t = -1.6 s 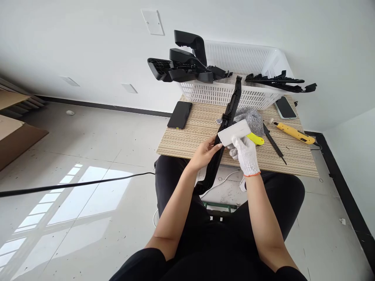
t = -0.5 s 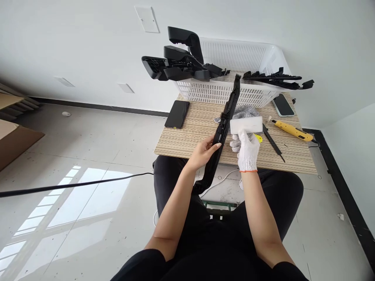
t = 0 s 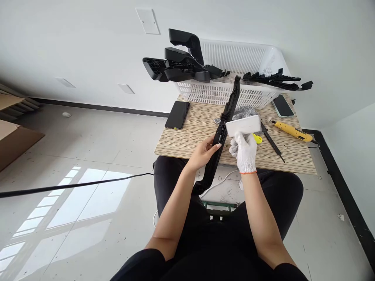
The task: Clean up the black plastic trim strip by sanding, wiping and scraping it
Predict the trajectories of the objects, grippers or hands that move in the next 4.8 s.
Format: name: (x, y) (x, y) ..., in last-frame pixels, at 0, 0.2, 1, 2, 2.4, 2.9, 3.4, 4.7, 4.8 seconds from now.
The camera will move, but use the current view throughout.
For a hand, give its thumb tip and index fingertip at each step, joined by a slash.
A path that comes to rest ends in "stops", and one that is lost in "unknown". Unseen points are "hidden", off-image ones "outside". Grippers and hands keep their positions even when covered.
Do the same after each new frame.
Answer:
white and grey sanding block: (243, 126) (239, 139) (221, 137) (233, 128) (234, 128) (230, 135) (228, 134) (229, 134) (239, 130)
right hand: (236, 132)/(236, 136) (247, 134)/(237, 132) (223, 142)/(228, 129) (229, 138)/(235, 125) (231, 138)/(233, 129) (237, 138)/(236, 135) (230, 139)/(231, 132) (232, 138)/(234, 133) (238, 135)/(239, 131)

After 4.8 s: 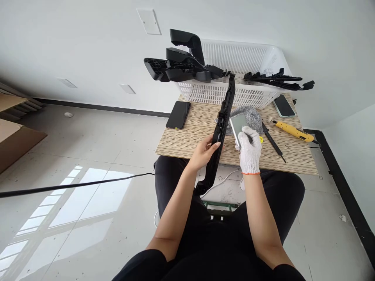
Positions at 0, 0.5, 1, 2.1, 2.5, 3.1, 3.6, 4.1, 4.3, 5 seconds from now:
black plastic trim strip: (219, 137) (218, 137) (218, 137) (215, 151) (216, 153) stops
white and grey sanding block: (240, 130) (238, 130) (233, 132) (239, 134) (241, 126) (237, 128) (238, 128) (242, 126) (236, 129) (231, 129)
right hand: (238, 135)/(240, 131) (236, 136)/(236, 131) (233, 137)/(234, 133) (246, 131)/(240, 138) (245, 131)/(239, 133) (240, 130)/(236, 140) (240, 130)/(237, 140) (243, 130)/(240, 139) (240, 131)/(238, 139) (238, 132)/(237, 131)

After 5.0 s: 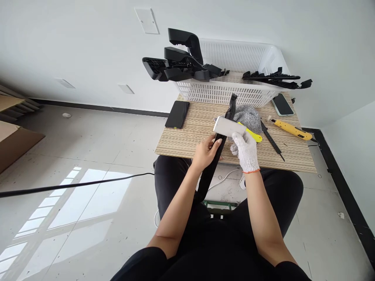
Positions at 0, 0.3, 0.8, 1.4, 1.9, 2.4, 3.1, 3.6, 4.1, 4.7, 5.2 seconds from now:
black plastic trim strip: (216, 152) (216, 153) (215, 152) (218, 149) (219, 151) (214, 159) (213, 161) (215, 158) (230, 155) (233, 155) (233, 160)
white and grey sanding block: (230, 128) (238, 123) (237, 124) (231, 129) (230, 129) (231, 127) (227, 129) (229, 127) (233, 121) (235, 123) (243, 127)
left hand: (222, 140)/(221, 138) (222, 140)/(222, 137) (222, 139)/(221, 138) (222, 139)/(221, 141) (224, 137)/(222, 140) (224, 139)/(222, 138) (222, 135)/(219, 138) (219, 135)/(217, 140) (230, 128)/(228, 130) (234, 134)/(233, 136) (236, 139)/(233, 139)
right hand: (237, 131)/(236, 130) (244, 128)/(253, 120) (244, 129)/(255, 119) (240, 131)/(247, 122) (240, 130)/(244, 123) (240, 131)/(244, 122) (237, 131)/(240, 121) (240, 130)/(242, 121) (240, 121)/(238, 117) (245, 122)/(245, 115) (252, 124)/(252, 120)

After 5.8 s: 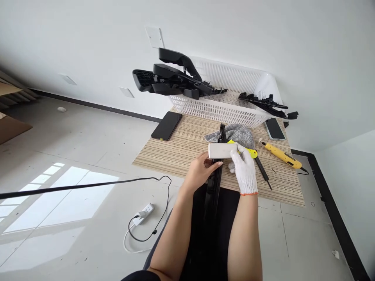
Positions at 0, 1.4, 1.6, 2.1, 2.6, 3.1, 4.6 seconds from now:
white and grey sanding block: (223, 151) (229, 147) (224, 149) (220, 151) (238, 155) (246, 144) (224, 156)
left hand: (223, 161)/(221, 156) (220, 160)/(214, 153) stops
right hand: (235, 148)/(235, 142) (238, 146)/(239, 142) (234, 148)/(234, 144) (231, 149)/(234, 144) (252, 150)/(251, 143) (249, 151)/(251, 146) (231, 153)/(233, 149)

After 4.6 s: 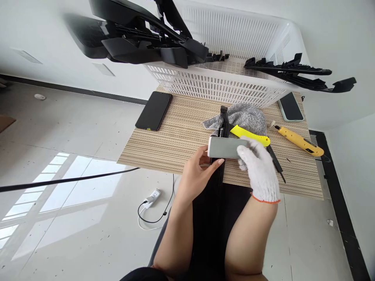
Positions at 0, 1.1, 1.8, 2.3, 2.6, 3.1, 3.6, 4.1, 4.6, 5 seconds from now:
white and grey sanding block: (228, 148) (220, 148) (218, 147) (241, 137) (251, 131) (261, 129) (256, 129) (244, 131) (236, 130) (230, 134)
left hand: (223, 158)/(216, 146) (224, 159)/(208, 142) (228, 160)/(207, 140) (229, 162)/(221, 151) stops
right hand: (238, 144)/(239, 139) (232, 146)/(232, 145) (232, 144)/(234, 147) (261, 138)/(251, 135) (255, 139)/(258, 134) (266, 140)/(268, 132) (263, 137)/(264, 131) (254, 137)/(255, 129) (243, 140)/(250, 124) (245, 137)/(244, 139)

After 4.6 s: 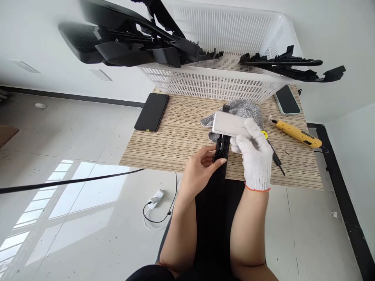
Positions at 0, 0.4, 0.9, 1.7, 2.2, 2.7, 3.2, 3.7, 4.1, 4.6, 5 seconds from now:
white and grey sanding block: (233, 126) (227, 130) (227, 132) (229, 130) (246, 120) (233, 132) (226, 136) stops
left hand: (226, 158)/(220, 148) (226, 158)/(220, 148) (226, 158)/(220, 148) (226, 157)/(220, 147) (226, 156)/(219, 146) (222, 150)/(216, 143) (218, 149)/(218, 144) (217, 149)/(216, 143) (218, 149)/(216, 144) (217, 154)/(216, 144) (216, 155)/(214, 144)
right hand: (240, 135)/(247, 120) (242, 133)/(241, 134) (246, 127)/(249, 119) (247, 128)/(246, 125) (257, 127)/(258, 122) (240, 132)/(244, 133) (232, 135)/(234, 137) stops

